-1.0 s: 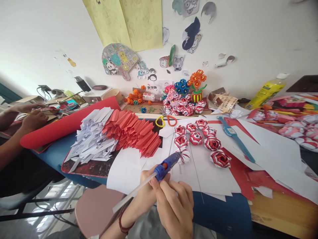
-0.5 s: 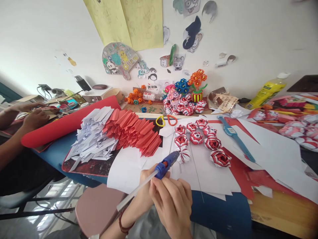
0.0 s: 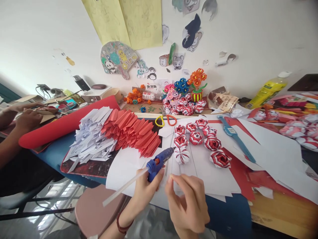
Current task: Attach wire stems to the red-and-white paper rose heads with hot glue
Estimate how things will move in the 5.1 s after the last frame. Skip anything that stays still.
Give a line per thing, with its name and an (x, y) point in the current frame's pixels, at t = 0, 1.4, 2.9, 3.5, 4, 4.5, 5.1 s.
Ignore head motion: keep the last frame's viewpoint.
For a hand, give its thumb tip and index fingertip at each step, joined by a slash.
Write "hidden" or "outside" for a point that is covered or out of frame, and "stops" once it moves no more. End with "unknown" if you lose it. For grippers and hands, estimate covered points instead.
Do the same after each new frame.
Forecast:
blue hot glue gun: (158, 163) (152, 146) (158, 153) (157, 153) (156, 153) (155, 153) (161, 158)
red-and-white paper rose head: (182, 155) (182, 155) (182, 155) (182, 155) (182, 155) (183, 157) (190, 159)
thin wire stem: (195, 169) (197, 172) (199, 175) (199, 174) (196, 162) hidden hidden
left hand: (163, 168)/(164, 169) (156, 152)/(160, 160) (163, 160)/(160, 169) (162, 159)/(159, 169) (161, 159)/(158, 171) (160, 159)/(158, 170) (165, 164)/(163, 176)
right hand: (172, 178)/(172, 178) (215, 190)/(213, 192) (216, 168)/(211, 169) (214, 168)/(210, 169) (200, 164)/(200, 161) (181, 158)/(188, 150) (189, 164)/(198, 153)

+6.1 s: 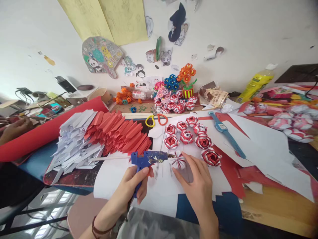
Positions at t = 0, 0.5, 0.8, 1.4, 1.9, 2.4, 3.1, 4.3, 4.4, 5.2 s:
blue hot glue gun: (146, 159) (145, 159) (145, 159) (146, 159) (147, 160) (148, 162) (146, 162) (145, 164) (146, 165) (148, 171)
left hand: (148, 166)/(150, 177) (148, 165)/(150, 175) (150, 166)/(152, 175) (152, 165)/(154, 172) (153, 167)/(155, 172) (154, 170)/(156, 174) (151, 170)/(154, 174) (150, 171)/(153, 173) (151, 173)/(154, 175) (152, 177)/(149, 190)

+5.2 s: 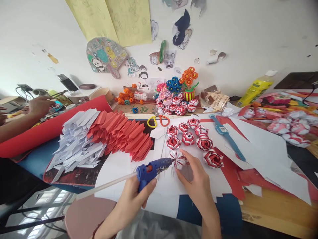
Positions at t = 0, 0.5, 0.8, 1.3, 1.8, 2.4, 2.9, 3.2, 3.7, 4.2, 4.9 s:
blue hot glue gun: (151, 171) (150, 167) (149, 165) (147, 163) (147, 160) (148, 160) (146, 164) (148, 167) (148, 171) (147, 173) (145, 163)
thin wire stem: hidden hidden hidden hidden hidden (190, 177) (189, 175) (188, 166) (189, 166) (188, 166) (201, 189)
left hand: (156, 177)/(151, 190) (155, 174)/(150, 193) (153, 172)/(144, 196) (151, 168)/(149, 183) (150, 166)/(148, 182) (155, 167)/(157, 177) (152, 173)/(154, 180) (153, 175)/(156, 183) (154, 181)/(156, 188) (153, 183)/(156, 189) (150, 171)/(155, 180)
right hand: (180, 167)/(182, 151) (180, 167)/(182, 152) (180, 168)/(182, 152) (180, 168)/(181, 152) (179, 165)/(181, 149) (192, 164)/(188, 159) (193, 169)/(195, 167) (189, 172)/(191, 174) (197, 178)/(194, 183) (198, 179)/(195, 184) (200, 179)/(202, 184)

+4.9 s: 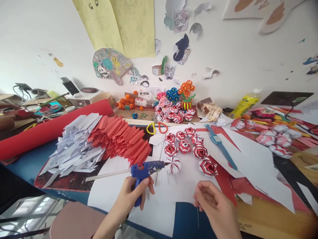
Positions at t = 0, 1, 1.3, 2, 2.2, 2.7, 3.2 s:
blue hot glue gun: (145, 169) (146, 162) (144, 164) (145, 160) (146, 159) (150, 159) (149, 158)
thin wire stem: (197, 196) (199, 168) (198, 168) (201, 187) (205, 190) (199, 190) hidden
left hand: (150, 177)/(153, 186) (151, 166)/(150, 182) (150, 169)/(150, 182) (150, 164)/(147, 181) (151, 163)/(148, 179) (153, 164)/(150, 176) (154, 164)/(151, 175)
right hand: (196, 186)/(198, 191) (198, 172)/(199, 164) (200, 175)/(197, 168) (189, 168)/(193, 167) (195, 168)/(192, 166) (187, 166)/(182, 162) (174, 167)/(178, 155)

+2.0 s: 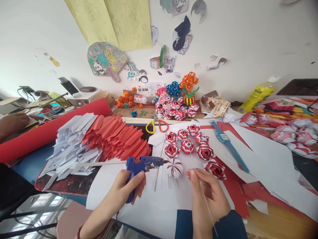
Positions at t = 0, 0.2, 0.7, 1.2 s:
thin wire stem: (205, 198) (210, 202) (203, 201) hidden
left hand: (146, 169)/(143, 188) (147, 168)/(144, 185) (150, 169)/(148, 181) (151, 169)/(149, 180)
right hand: (191, 174)/(196, 173) (198, 174)/(195, 171) (189, 171)/(183, 166) (174, 171)/(178, 157)

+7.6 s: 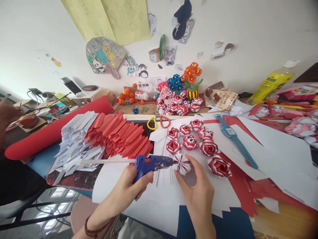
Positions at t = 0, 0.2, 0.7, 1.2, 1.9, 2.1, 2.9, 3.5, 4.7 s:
blue hot glue gun: (150, 163) (151, 164) (152, 164) (151, 162) (153, 164) (154, 164) (157, 164) (157, 165) (160, 161)
red-and-white paper rose head: (182, 164) (182, 164) (183, 163) (183, 163) (183, 160) (184, 160) (186, 158) stops
thin wire stem: hidden hidden (194, 176) (195, 166) (182, 152) (183, 152) (185, 150) (187, 151) (189, 152)
left hand: (153, 171)/(149, 185) (154, 171)/(149, 186) (156, 172)/(156, 180) (156, 170)/(158, 176) (156, 171)/(152, 187) (158, 173)/(154, 187) (161, 171)/(164, 173) (162, 171)/(164, 176) (165, 169)/(160, 180)
right hand: (180, 169)/(188, 156) (180, 169)/(188, 156) (180, 169)/(187, 155) (179, 169)/(186, 154) (177, 178)/(174, 164) (180, 180)/(170, 163) (184, 178)/(172, 161) (185, 179)/(173, 162) (187, 176)/(174, 160)

